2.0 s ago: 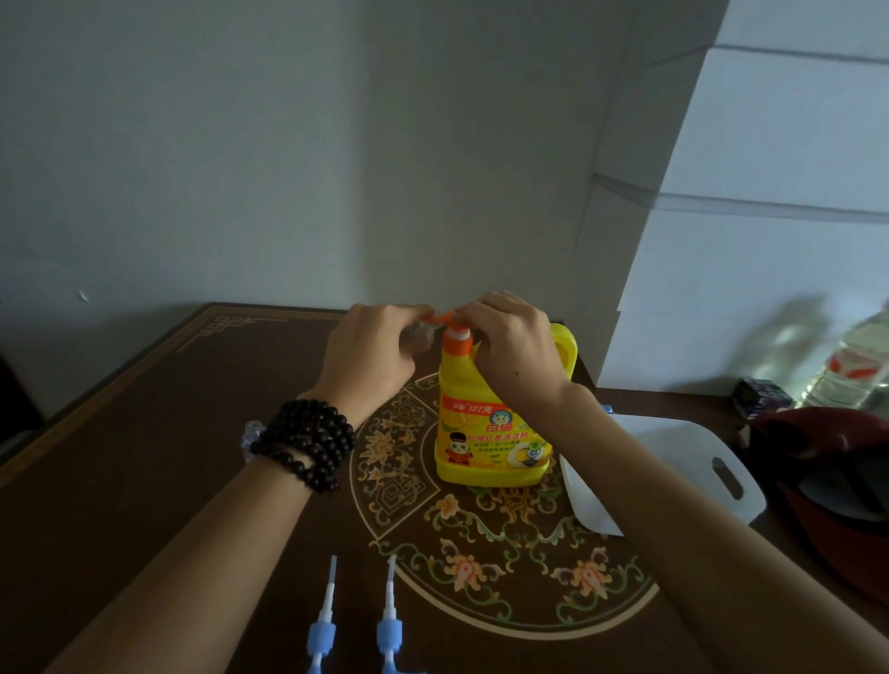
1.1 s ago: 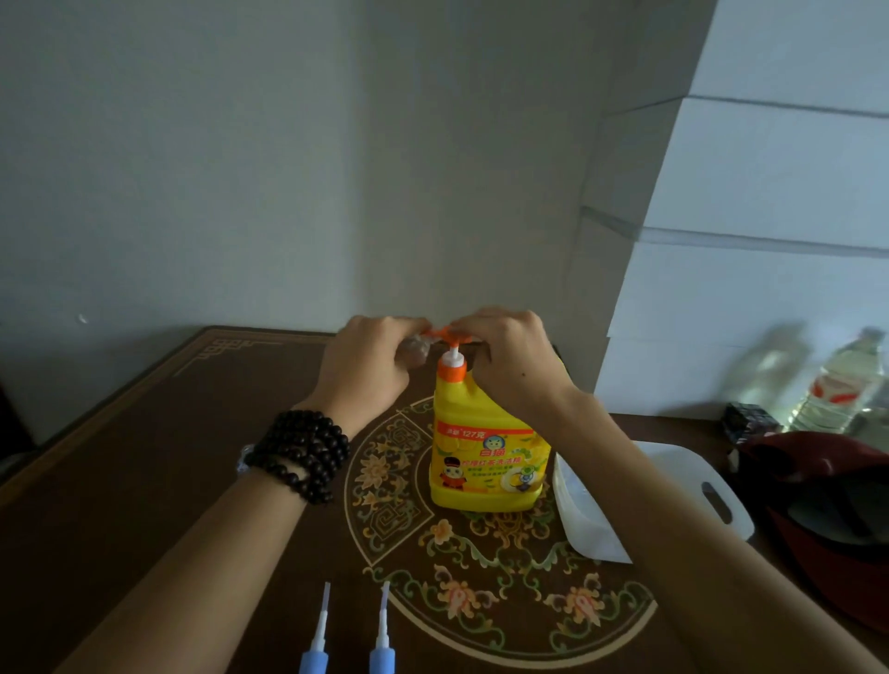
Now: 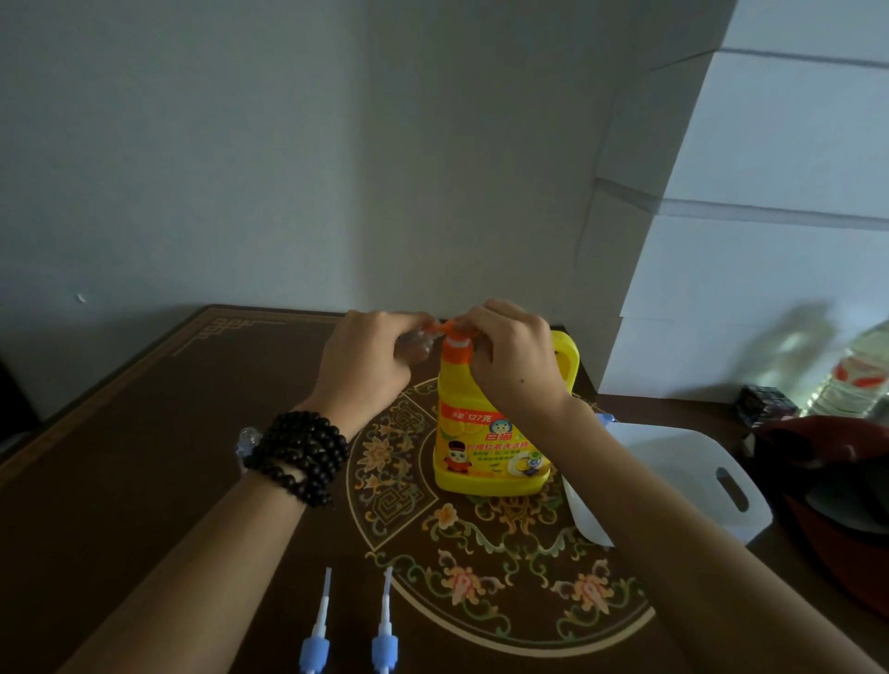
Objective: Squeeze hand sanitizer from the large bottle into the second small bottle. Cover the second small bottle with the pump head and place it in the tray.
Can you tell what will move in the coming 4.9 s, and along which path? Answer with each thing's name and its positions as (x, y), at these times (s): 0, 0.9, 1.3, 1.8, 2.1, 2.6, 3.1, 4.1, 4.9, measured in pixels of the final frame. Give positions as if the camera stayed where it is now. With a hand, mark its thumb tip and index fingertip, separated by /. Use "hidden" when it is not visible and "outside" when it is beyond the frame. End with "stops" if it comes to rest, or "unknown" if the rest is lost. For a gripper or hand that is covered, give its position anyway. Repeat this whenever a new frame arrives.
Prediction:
small clear bottle: (414, 345) (414, 346) (413, 337) (414, 328) (402, 331) (397, 383) (339, 526) (361, 521) (407, 531)
blue pump head: (385, 649) (385, 649) (385, 649) (385, 649) (385, 649) (385, 649) (385, 649) (463, 473) (428, 482)
left hand: (428, 342)/(443, 320) (424, 346)/(440, 318) (427, 336)/(438, 313) (428, 333)/(437, 310) (420, 335)/(425, 312) (409, 378)/(402, 345) (341, 537)/(344, 489) (365, 539)/(367, 489) (426, 538)/(416, 484)
right hand: (484, 332)/(465, 334) (481, 332)/(461, 332) (470, 316)/(461, 319) (476, 319)/(459, 314) (490, 323)/(458, 312) (453, 390)/(433, 358) (414, 570)/(381, 547) (458, 489)/(453, 472) (428, 492)/(422, 471)

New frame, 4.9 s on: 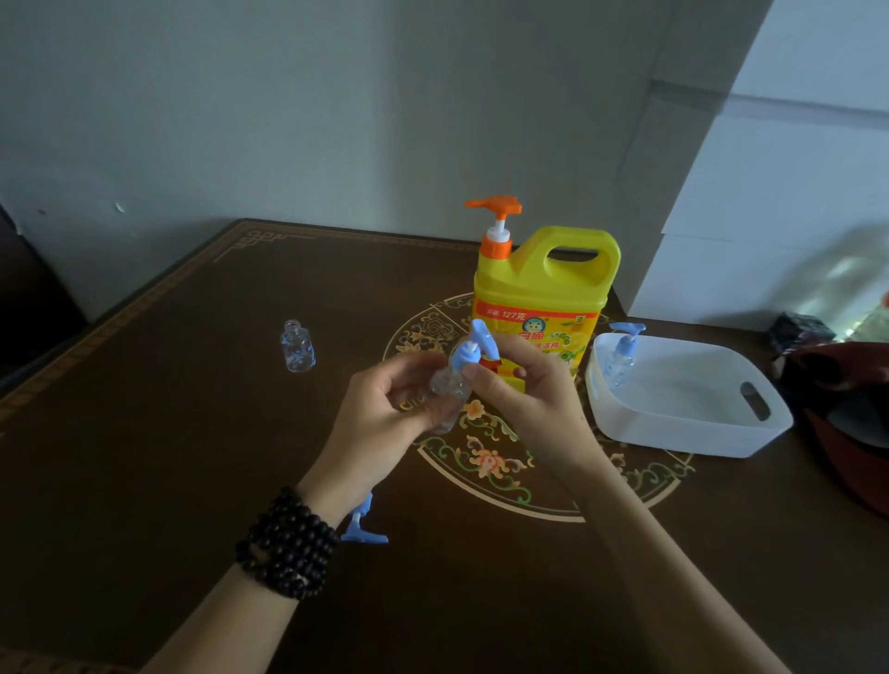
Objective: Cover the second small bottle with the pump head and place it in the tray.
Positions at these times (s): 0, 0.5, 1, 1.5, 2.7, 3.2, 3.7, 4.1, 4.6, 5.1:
small clear bottle: (446, 397) (452, 404) (454, 408) (456, 410) (468, 409) (473, 404) (477, 406) (480, 399) (478, 393) (542, 370)
blue pump head: (467, 354) (470, 362) (472, 369) (474, 371) (489, 370) (491, 363) (492, 365) (500, 362) (502, 360) (579, 343)
left hand: (463, 401)/(454, 360) (479, 405)/(455, 371) (473, 411)/(456, 376) (479, 412)/(462, 379) (491, 413)/(472, 377) (495, 409)/(470, 380) (478, 406)/(485, 370) (496, 406)/(488, 366) (503, 410)/(497, 364) (576, 397)/(560, 356)
right hand: (466, 364)/(461, 348) (474, 372)/(485, 325) (475, 377)/(483, 339) (477, 378)/(485, 341) (480, 386)/(489, 355) (496, 369)/(486, 352) (498, 369)/(491, 352) (502, 362)/(495, 343) (506, 362)/(497, 341) (555, 343)/(568, 356)

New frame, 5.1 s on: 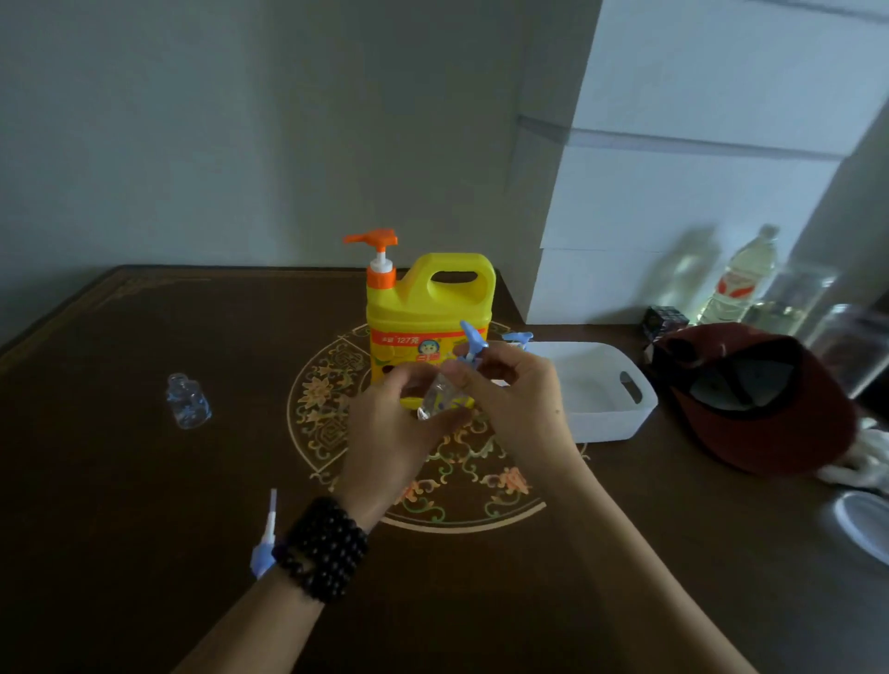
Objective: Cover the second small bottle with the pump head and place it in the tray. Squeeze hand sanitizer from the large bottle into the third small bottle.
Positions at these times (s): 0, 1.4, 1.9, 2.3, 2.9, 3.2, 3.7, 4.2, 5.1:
small clear bottle: (444, 389) (563, 372) stops
small clear bottle: (187, 402) (187, 402) (187, 402) (187, 402) (172, 393) (225, 372) (332, 270) (318, 258) (341, 269)
blue pump head: (469, 360) (570, 348) stops
left hand: (474, 411)/(453, 375) (474, 346)/(474, 322) (348, 340)/(349, 308) (159, 407)/(160, 378) (91, 417)/(94, 382) (196, 377)/(210, 345) (340, 283)/(333, 245) (336, 274)/(334, 251) (348, 282)/(354, 261)
right hand: (446, 363)/(461, 373) (588, 341)/(585, 300) (398, 353)/(400, 318) (222, 404)/(235, 367) (174, 400)/(188, 360) (241, 381)/(241, 343) (364, 272)/(359, 257) (414, 243)/(382, 231) (407, 243)/(379, 246)

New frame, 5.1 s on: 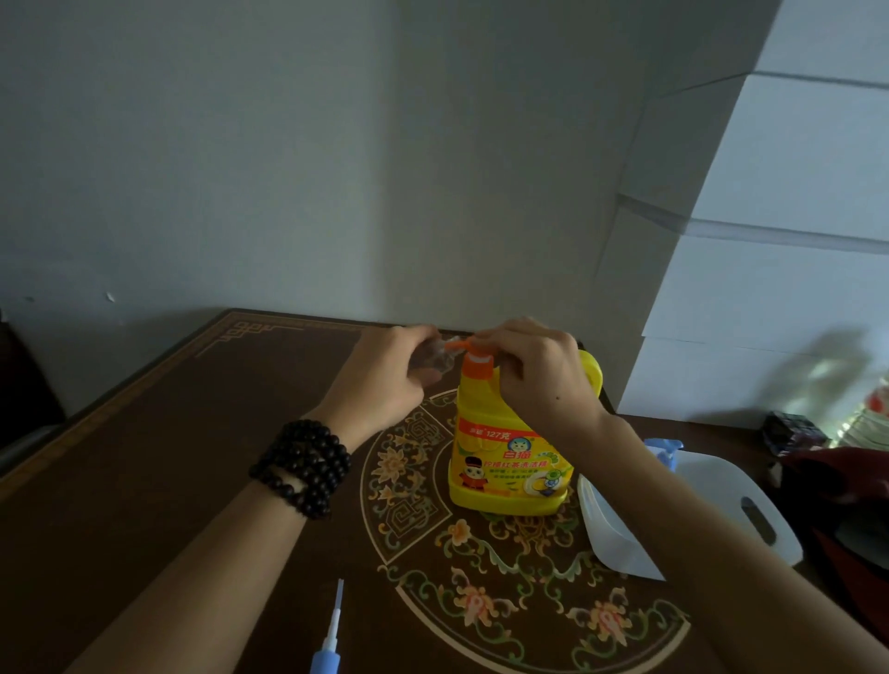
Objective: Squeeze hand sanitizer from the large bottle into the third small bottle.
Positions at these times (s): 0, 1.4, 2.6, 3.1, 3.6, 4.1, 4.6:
orange pump of large yellow bottle: (469, 345) (473, 342) (473, 327) (472, 329) (472, 346) (472, 330) (476, 327)
left hand: (436, 370)/(444, 348) (439, 366)/(457, 342) (441, 347)/(457, 329) (439, 346)/(458, 334) (439, 363)/(463, 341) (439, 349)/(459, 336) (440, 347)/(462, 331)
right hand: (506, 341)/(473, 338) (510, 334)/(476, 329) (502, 320)/(480, 320) (493, 326)/(476, 327) (511, 347)/(476, 336) (511, 328)/(481, 319) (510, 321)/(480, 319)

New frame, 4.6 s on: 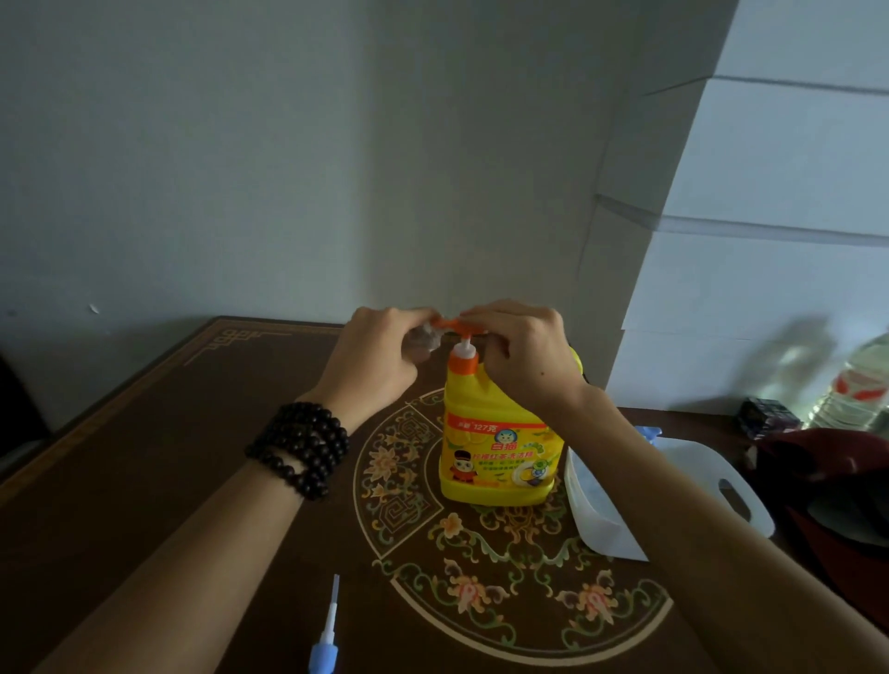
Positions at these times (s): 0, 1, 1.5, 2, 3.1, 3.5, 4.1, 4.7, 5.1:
small clear bottle: (421, 341) (422, 354) (421, 341) (420, 345) (420, 349) (419, 343) (421, 357) (421, 358) (419, 344)
orange pump of large yellow bottle: (460, 327) (456, 337) (458, 327) (457, 330) (457, 333) (459, 330) (456, 344) (458, 343) (455, 330)
left hand: (426, 347)/(446, 330) (425, 355)/(443, 346) (423, 347)/(445, 331) (419, 353)/(443, 337) (426, 358)/(444, 337) (425, 355)/(443, 334) (428, 367)/(445, 339) (431, 369)/(445, 346) (430, 353)/(443, 326)
right hand: (491, 320)/(463, 318) (491, 336)/(463, 331) (500, 325)/(464, 314) (490, 328)/(462, 322) (490, 327)/(461, 324) (494, 324)/(464, 324) (495, 341)/(460, 333) (495, 342)/(464, 334) (486, 325)/(463, 321)

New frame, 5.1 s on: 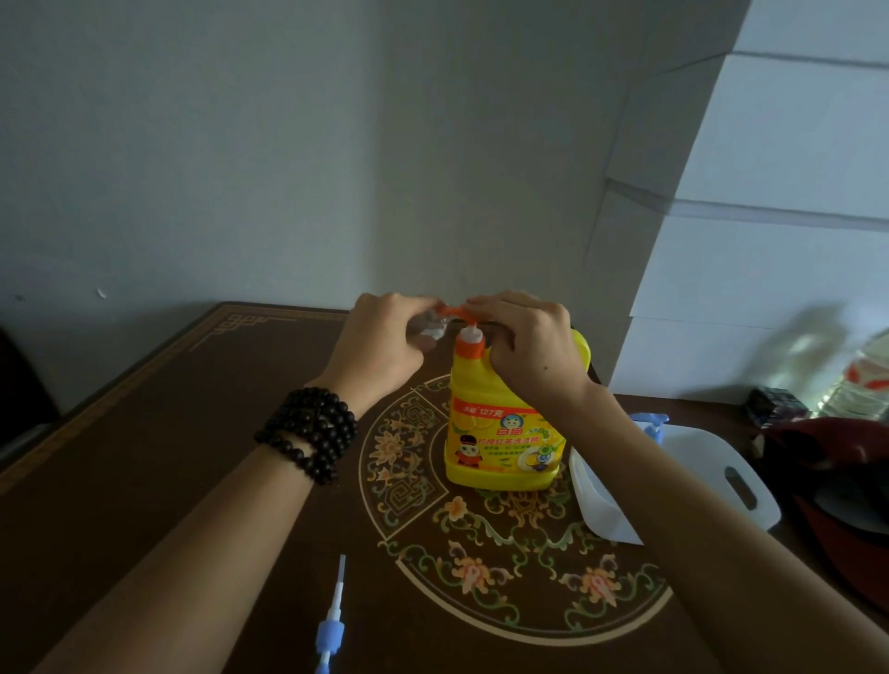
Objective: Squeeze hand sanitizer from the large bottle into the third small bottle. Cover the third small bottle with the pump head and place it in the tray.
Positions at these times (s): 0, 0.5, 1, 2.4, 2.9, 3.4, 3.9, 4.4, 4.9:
small clear bottle: (426, 327) (426, 331) (409, 348) (281, 520) (387, 489) (433, 479) (449, 478) (451, 481) (454, 488)
blue pump head: (329, 636) (329, 636) (329, 636) (334, 621) (445, 412) (490, 403) (466, 443) (465, 449) (469, 451)
left hand: (437, 336)/(451, 308) (437, 340)/(451, 311) (421, 350)/(422, 312) (291, 541)/(281, 490) (403, 516)/(396, 463) (448, 505)/(443, 454) (466, 496)/(431, 463) (467, 498)/(423, 469) (470, 499)/(423, 474)
right hand: (495, 307)/(471, 303) (494, 309)/(469, 308) (506, 319)/(469, 300) (348, 618)/(319, 619) (453, 416)/(448, 390) (493, 406)/(491, 379) (473, 442)/(462, 418) (480, 442)/(487, 386) (473, 450)/(492, 386)

